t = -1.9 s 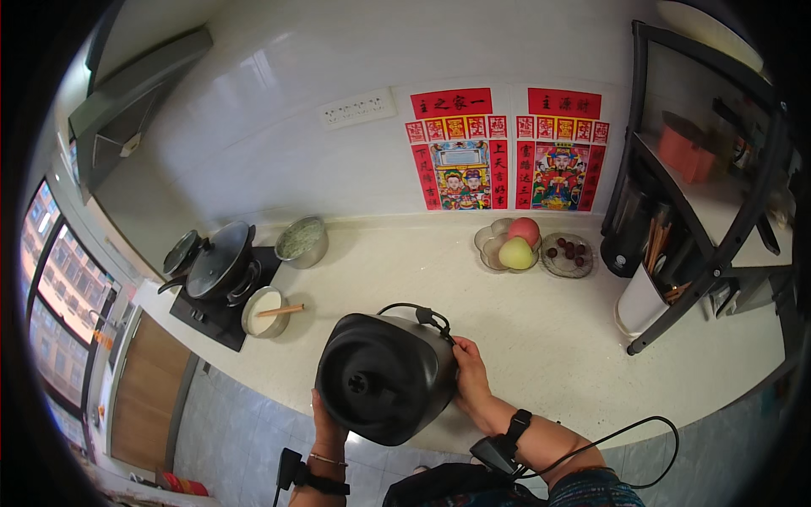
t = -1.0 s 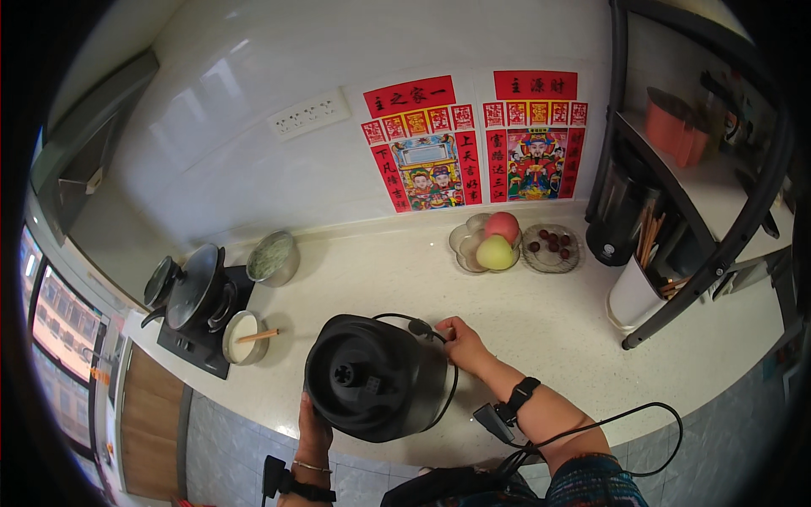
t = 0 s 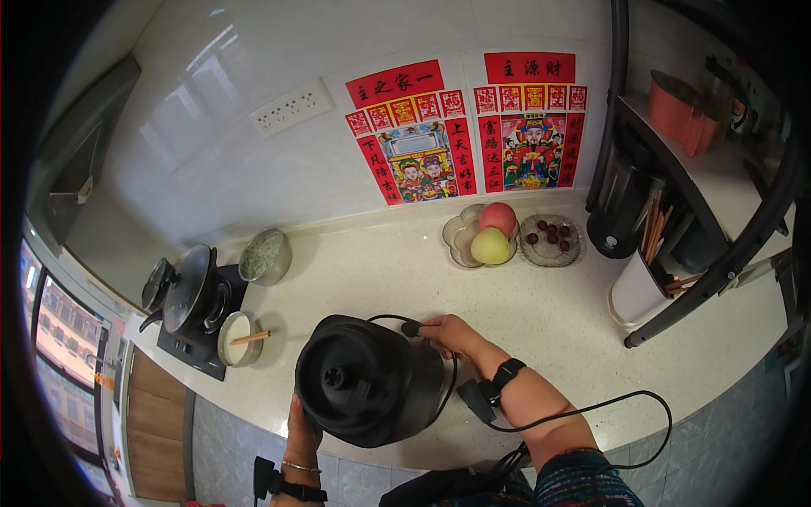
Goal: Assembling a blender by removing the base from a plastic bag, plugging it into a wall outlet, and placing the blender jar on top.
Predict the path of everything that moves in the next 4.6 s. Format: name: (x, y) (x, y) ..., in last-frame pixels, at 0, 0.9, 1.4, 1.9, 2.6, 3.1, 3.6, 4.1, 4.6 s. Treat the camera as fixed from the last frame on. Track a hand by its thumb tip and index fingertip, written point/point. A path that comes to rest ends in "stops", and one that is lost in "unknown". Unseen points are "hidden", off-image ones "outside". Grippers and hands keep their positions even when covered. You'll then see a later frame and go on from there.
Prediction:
black blender base: (369, 379) (371, 392) (377, 380) (382, 376) (387, 381) (381, 377) (379, 373) stops
black power cord with plug: (413, 328) (414, 334) (434, 340) (457, 435) (314, 278) (523, 228) (577, 312) (578, 319) (586, 310)
left hand: (294, 392)/(313, 374) (296, 399)/(319, 383) (300, 384)/(323, 369) (317, 376)/(338, 362) (291, 394)/(312, 375) (309, 358)/(331, 340) (302, 354)/(327, 346) (305, 354)/(321, 349) (299, 351)/(321, 344)
right hand: (420, 333)/(422, 332) (409, 320)/(403, 315) (445, 356)/(439, 336) (484, 390)/(487, 390) (483, 256)/(483, 236) (669, 358)/(665, 354) (694, 403)/(687, 402) (677, 372)/(677, 374) (646, 374)/(636, 381)

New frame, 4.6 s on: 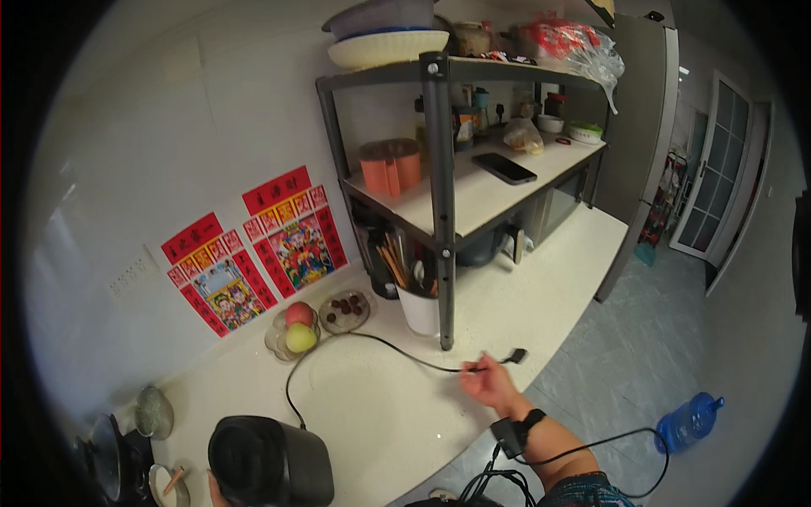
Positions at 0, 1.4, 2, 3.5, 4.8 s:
black blender base: (269, 464) (473, 432) (587, 337) (520, 313) (523, 317)
black power cord with plug: (387, 345) (453, 346) (590, 253) (564, 237) (570, 194)
left hand: (209, 472)/(222, 463) (423, 467)/(420, 436) (576, 351)/(557, 333) (504, 340)/(498, 340) (516, 353)/(509, 353)
right hand: (478, 357)/(473, 367) (553, 418)/(535, 399) (640, 311)/(625, 304) (549, 274)/(534, 277) (547, 89)/(541, 90)

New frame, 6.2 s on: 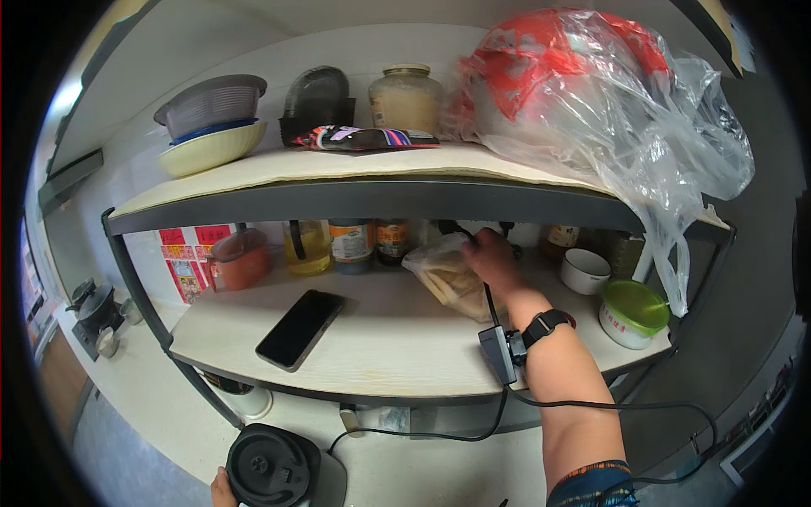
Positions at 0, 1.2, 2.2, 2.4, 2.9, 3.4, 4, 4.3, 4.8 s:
black blender base: (284, 470) (284, 473) (292, 478) (294, 471) (299, 475) (298, 476) (324, 478) stops
black power cord with plug: (488, 433) (469, 405) (265, 462) (265, 462) (265, 462) (265, 462) (265, 462) (265, 462) outside
clear plastic bag of flatbreads: (451, 276) (376, 301) stops
black smartphone: (300, 328) (300, 328) (300, 328) (294, 330) (275, 318) stops
left hand: (220, 469)/(240, 473) (221, 477)/(239, 480) (232, 474)/(246, 477) (233, 468)/(251, 470) (245, 470)/(268, 471) (247, 472)/(274, 473) (270, 477)/(295, 475) stops
right hand: (461, 245)/(470, 245) (489, 255)/(494, 249) (365, 316)/(379, 285) (292, 361)/(315, 321) (279, 374)/(278, 334) (341, 498)/(357, 472) (372, 499)/(383, 472) (469, 486)/(494, 468) (527, 410)/(519, 411)

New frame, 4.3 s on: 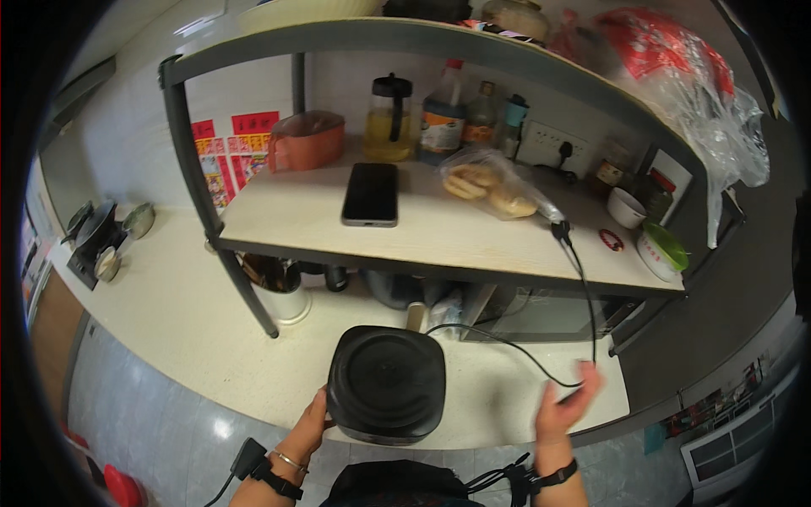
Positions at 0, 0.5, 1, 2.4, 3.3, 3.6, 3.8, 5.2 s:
black power cord with plug: (564, 384) (565, 391) (569, 343) (595, 345) (529, 307) (544, 317) (558, 332) (458, 203)
right hand: (546, 377)/(574, 357) (601, 306)/(593, 306) (588, 194)/(581, 192) (585, 269)/(597, 269) (538, 185)/(539, 189) (539, 180)/(540, 192) (553, 181)/(551, 195) (465, 144)/(480, 128)

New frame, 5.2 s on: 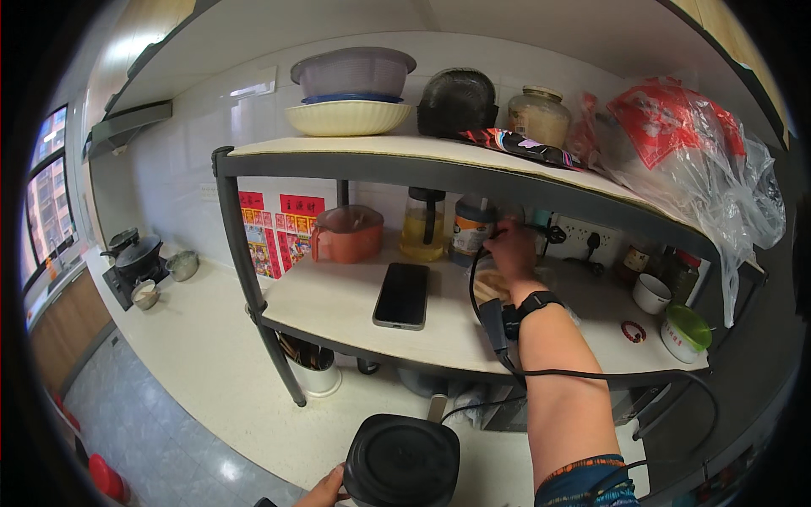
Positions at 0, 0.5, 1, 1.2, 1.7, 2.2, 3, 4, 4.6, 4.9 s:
black power cord with plug: (476, 304) (515, 359) (518, 355) (527, 367) (523, 384) stops
glass blender jar with black lid: hidden hidden hidden hidden hidden hidden hidden (333, 299) (319, 295) (298, 291)
left hand: (339, 465)/(358, 466) (337, 466)/(357, 466) (339, 468)/(357, 467) (340, 466)/(356, 467) (347, 463)/(358, 461) (358, 468)/(366, 463) (346, 469)/(352, 457) (322, 294)/(340, 308) (308, 288)/(323, 302) (282, 283)/(296, 301)
right hand: (487, 244)/(502, 227) (538, 259)/(560, 256) (546, 255)/(557, 255) (553, 259)/(556, 259) (563, 263)/(562, 250) (493, 470)/(481, 466) (481, 490)/(476, 483) outside outside outside

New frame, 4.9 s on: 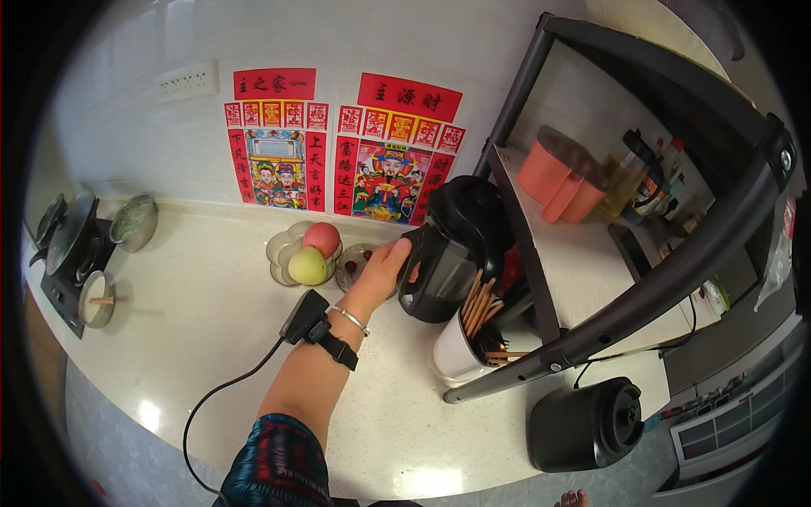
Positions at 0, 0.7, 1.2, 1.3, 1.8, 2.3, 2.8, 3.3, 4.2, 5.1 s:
glass blender jar with black lid: (450, 253) (445, 255) (445, 255) (445, 255) (449, 244) (443, 248) (439, 264) (438, 265) (415, 302) (354, 377)
white utensil holder with chopsticks: (464, 347) (464, 347) (467, 353) (471, 356) (470, 353) (468, 352) (469, 352) (470, 352) (474, 342) (504, 406)
left hand: (406, 238)/(420, 261) (407, 305)/(398, 295) (468, 342)/(455, 319) (472, 350)/(456, 326) (477, 282)/(465, 264) (475, 263)/(471, 270) (444, 256)/(437, 271) (430, 260)/(423, 271) (374, 323)/(361, 300) (333, 418)/(323, 406)
right hand: (582, 499)/(576, 491) (554, 476)/(549, 472) (507, 441)/(503, 430) (499, 425)/(502, 409) (499, 384)/(522, 363) (498, 373)/(515, 360) (498, 372)/(515, 359) (498, 373)/(513, 361) (502, 359)/(518, 348) (381, 428)/(409, 375)

